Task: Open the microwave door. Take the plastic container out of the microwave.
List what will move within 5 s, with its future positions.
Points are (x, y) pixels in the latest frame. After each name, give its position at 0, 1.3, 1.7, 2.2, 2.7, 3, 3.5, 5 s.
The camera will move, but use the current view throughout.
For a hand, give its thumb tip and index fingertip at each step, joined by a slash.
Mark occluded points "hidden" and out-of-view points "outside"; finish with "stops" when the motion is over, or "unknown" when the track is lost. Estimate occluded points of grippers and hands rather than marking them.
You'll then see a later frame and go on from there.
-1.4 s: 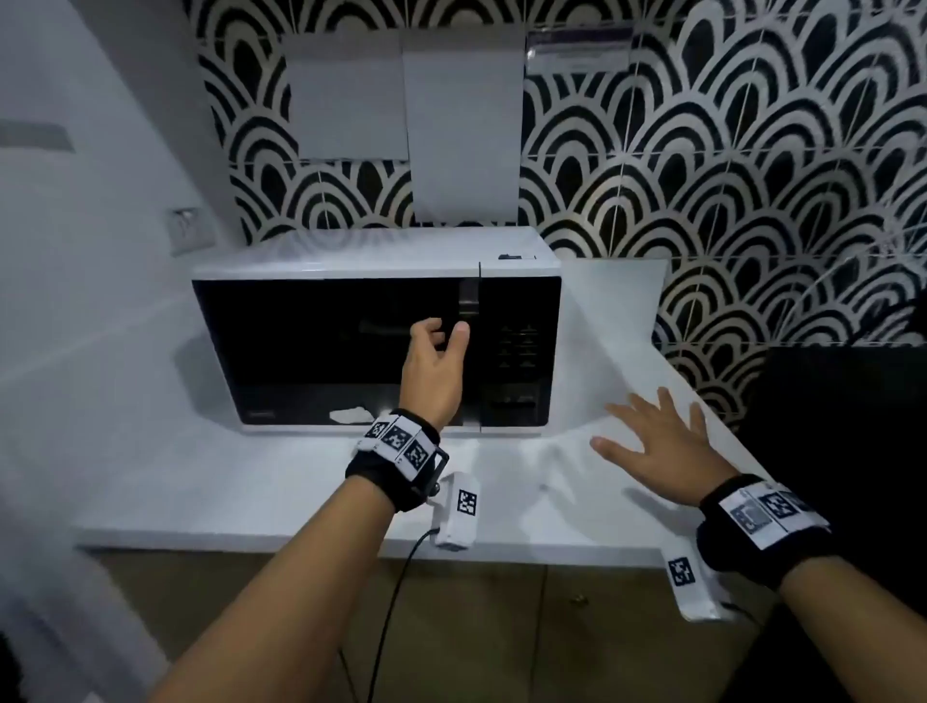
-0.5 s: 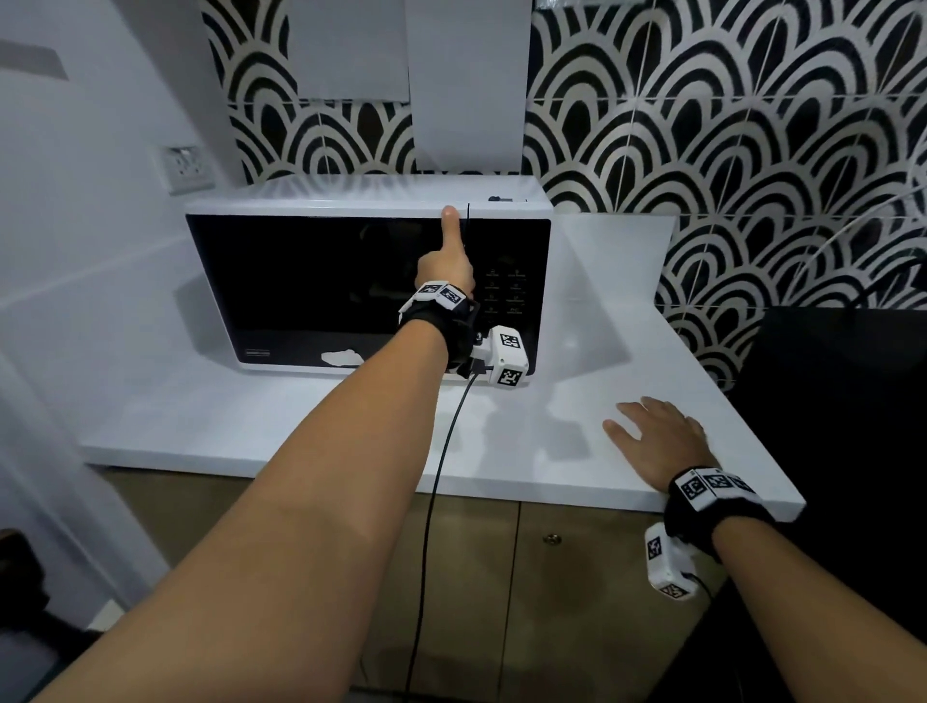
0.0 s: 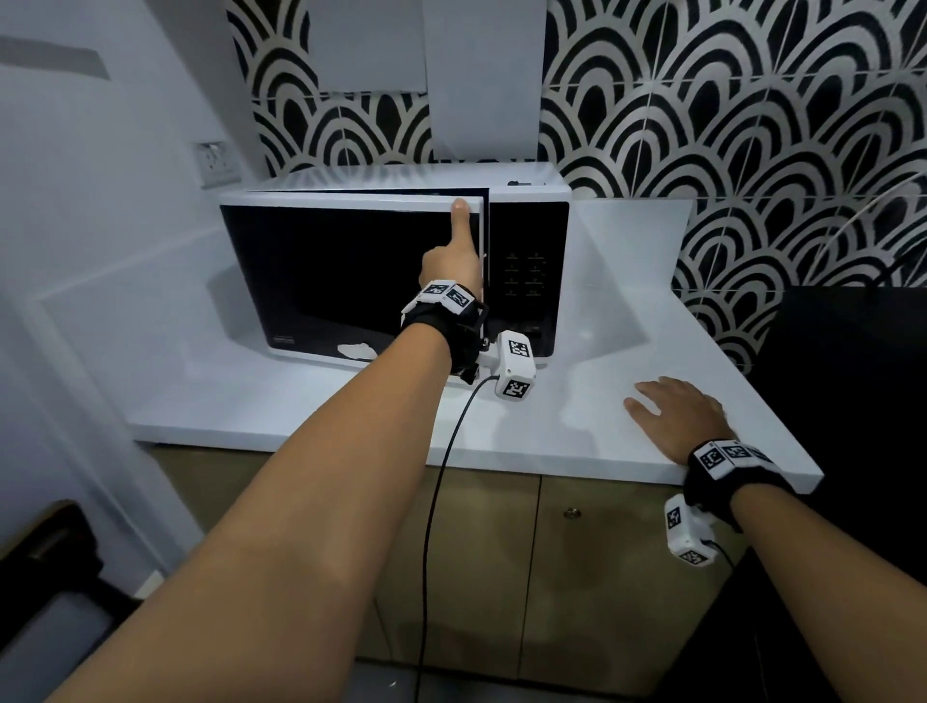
black microwave door: (359, 283) (234, 344) (156, 360) (134, 348) stops
clear plastic container: hidden (384, 294) (384, 294) (384, 294) (384, 294) (384, 294) (385, 286) (575, 337)
left hand: (466, 190)/(473, 268) (319, 285)/(284, 293) (188, 289)/(132, 287) (305, 292)/(284, 287) (366, 269)/(338, 292) (374, 253)/(359, 292) (383, 278)/(376, 295) (562, 339)/(526, 343)
right hand: (630, 401)/(638, 386) (629, 401)/(639, 389) (628, 402)/(640, 388) (628, 405)/(640, 389) (634, 407)/(642, 388) (633, 407)/(643, 390) (633, 406)/(640, 389) (691, 400)/(699, 389)

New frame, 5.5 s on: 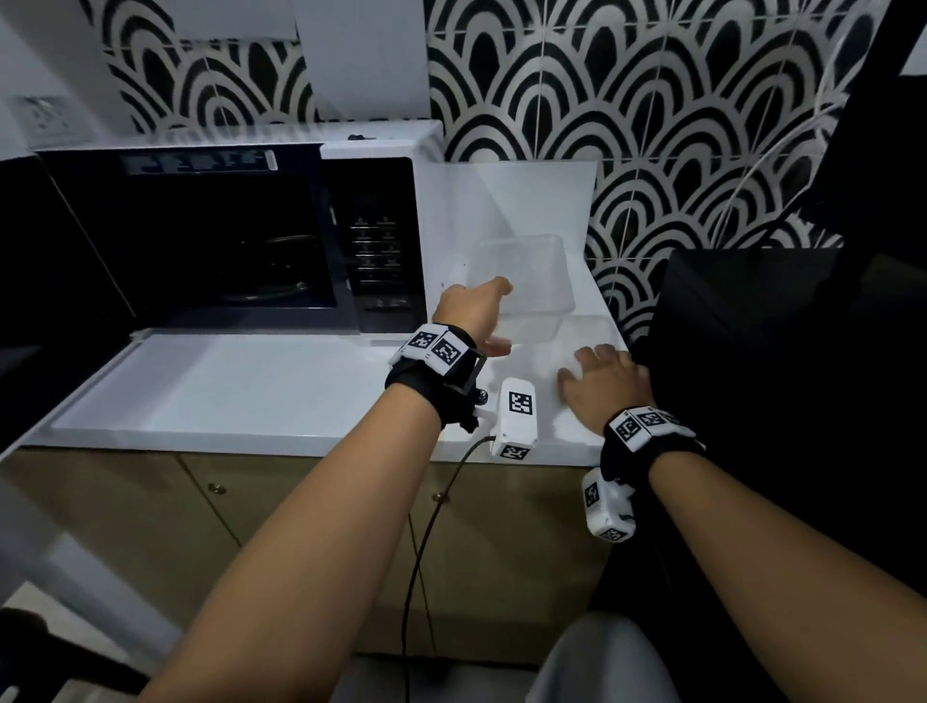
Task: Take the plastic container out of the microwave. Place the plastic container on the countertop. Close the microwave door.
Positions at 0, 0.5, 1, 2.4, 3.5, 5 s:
black microwave door: (43, 283) (43, 283) (43, 283) (43, 283) hidden (162, 244)
left hand: (513, 287)/(491, 299) (524, 272)/(503, 292) (524, 266)/(514, 285) unknown

